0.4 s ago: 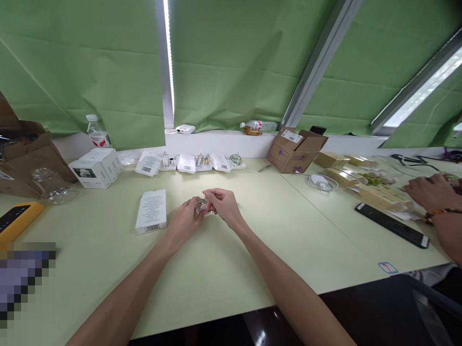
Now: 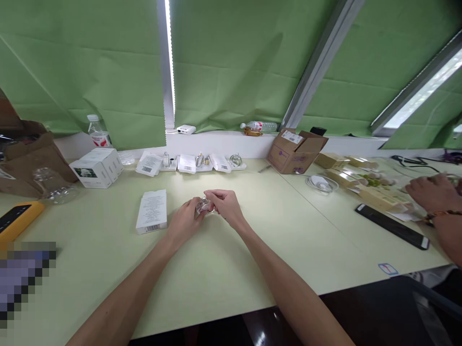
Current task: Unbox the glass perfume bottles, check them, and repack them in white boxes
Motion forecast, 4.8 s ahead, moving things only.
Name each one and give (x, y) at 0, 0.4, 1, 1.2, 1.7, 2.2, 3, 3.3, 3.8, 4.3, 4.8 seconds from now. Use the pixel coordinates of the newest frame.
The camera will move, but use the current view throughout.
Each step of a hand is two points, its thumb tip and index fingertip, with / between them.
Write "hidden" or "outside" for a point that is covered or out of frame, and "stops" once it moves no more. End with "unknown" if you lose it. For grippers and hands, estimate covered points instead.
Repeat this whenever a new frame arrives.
gold perfume cap: hidden hidden hidden hidden (230, 199) (231, 193) (212, 188) (209, 192) (209, 194) stops
right hand: (209, 194)/(204, 200) (209, 193)/(204, 194) (209, 193)/(204, 200) (209, 192)/(204, 198) (232, 180)/(226, 184) (229, 197)/(228, 196) (217, 187)/(215, 181) (212, 191)/(208, 185) (210, 193)/(206, 190) (210, 192)/(206, 192) (209, 193)/(206, 194)

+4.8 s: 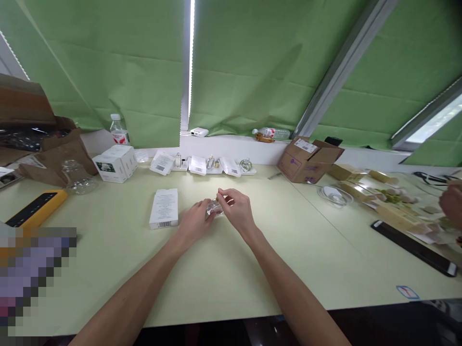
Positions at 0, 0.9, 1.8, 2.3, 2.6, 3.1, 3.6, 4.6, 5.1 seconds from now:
clear glass perfume bottle: (214, 209) (216, 206) (216, 208) (221, 196) (223, 192) (220, 193) stops
gold perfume cap: (219, 198) (220, 197) (219, 198) (229, 190) (233, 188) (232, 193) (234, 192) (232, 192) (229, 193)
white perfume box with printed text: (164, 209) (164, 209) (178, 202) (192, 193) (197, 191) (199, 194) (203, 197) stops
left hand: (214, 212)/(214, 209) (212, 206)/(211, 197) (184, 203)/(173, 184) (198, 202)/(185, 172) (198, 204)/(192, 173) (198, 206)/(198, 178) (202, 210)/(210, 186) (204, 210)/(205, 183) (205, 213)/(193, 184)
right hand: (220, 195)/(217, 196) (216, 201)/(216, 194) (214, 208)/(222, 211) (220, 197)/(230, 205) (223, 195)/(232, 203) (222, 199)/(226, 199) (223, 199)/(225, 195) (221, 198)/(223, 196) (220, 198)/(223, 199)

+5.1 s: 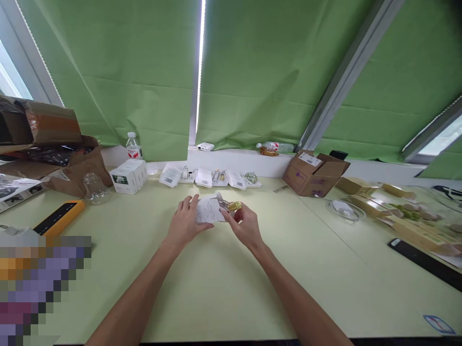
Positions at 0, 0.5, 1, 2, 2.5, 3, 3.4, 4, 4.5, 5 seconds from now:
left hand: (211, 226)/(200, 196) (207, 226)/(202, 200) (205, 224)/(204, 202) (206, 225)/(207, 205) stops
right hand: (226, 211)/(229, 212) (225, 212)/(227, 210) (225, 212)/(227, 207) (226, 209)/(224, 215) (226, 209)/(223, 208) (223, 212)/(216, 214) (219, 217)/(215, 220) (217, 219)/(215, 222) (218, 218)/(215, 221) (220, 214)/(216, 211)

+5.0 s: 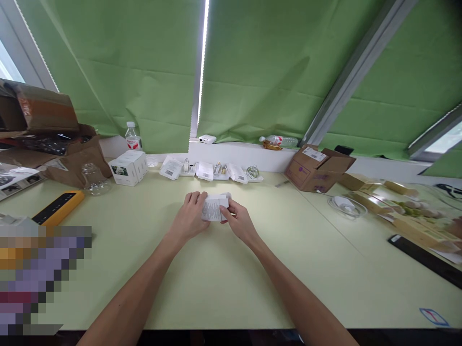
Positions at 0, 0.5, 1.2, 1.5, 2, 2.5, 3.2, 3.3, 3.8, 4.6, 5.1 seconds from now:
left hand: (206, 219)/(209, 198) (205, 217)/(208, 197) (206, 219)/(209, 198) (206, 218)/(209, 198) (206, 219)/(209, 199) (206, 219)/(210, 199) (207, 218)/(209, 198) (207, 218)/(209, 198) (213, 217)/(206, 195) (219, 212)/(207, 199) (219, 212)/(207, 201)
right hand: (222, 207)/(218, 204) (224, 208)/(219, 204) (224, 209)/(222, 194) (224, 208)/(225, 194) (226, 208)/(225, 195) (226, 208)/(225, 199) stops

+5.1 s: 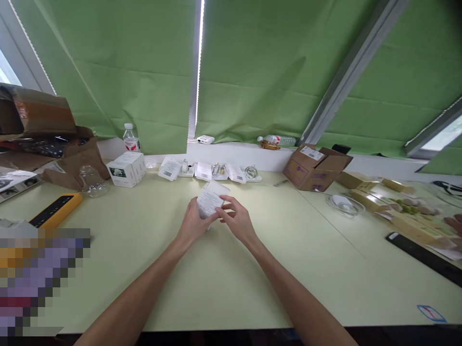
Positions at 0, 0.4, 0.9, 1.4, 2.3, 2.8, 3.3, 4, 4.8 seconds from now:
white perfume box with printed text: (210, 201) (216, 207) (217, 208) (217, 208) (217, 210) stops
left hand: (217, 213)/(206, 202) (213, 206)/(210, 196) (213, 206)/(213, 198) (214, 206)/(212, 198) (212, 204)/(213, 200) stops
right hand: (220, 208)/(220, 198) (228, 208)/(225, 199) (227, 206)/(229, 190) (227, 206)/(227, 189) (225, 208)/(221, 199) (226, 205)/(220, 201) (226, 204)/(220, 201) (228, 206)/(225, 205) (228, 204)/(229, 203)

